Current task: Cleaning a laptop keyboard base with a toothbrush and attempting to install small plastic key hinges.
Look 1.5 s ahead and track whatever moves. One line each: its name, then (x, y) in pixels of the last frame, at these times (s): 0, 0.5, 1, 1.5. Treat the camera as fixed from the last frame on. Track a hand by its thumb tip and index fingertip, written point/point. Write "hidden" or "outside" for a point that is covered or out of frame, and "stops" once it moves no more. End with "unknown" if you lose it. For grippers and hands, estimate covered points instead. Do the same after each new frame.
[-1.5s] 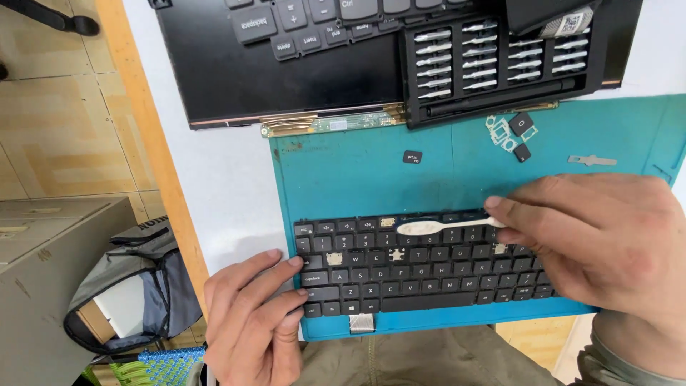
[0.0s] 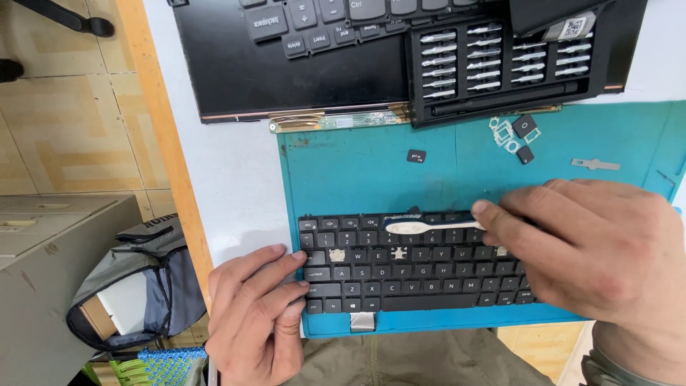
white toothbrush: (444, 225) (442, 232) (446, 227) (461, 224)
right hand: (516, 206)/(488, 211) (512, 213)/(482, 216) (516, 206)/(489, 215) (515, 210)/(506, 213)

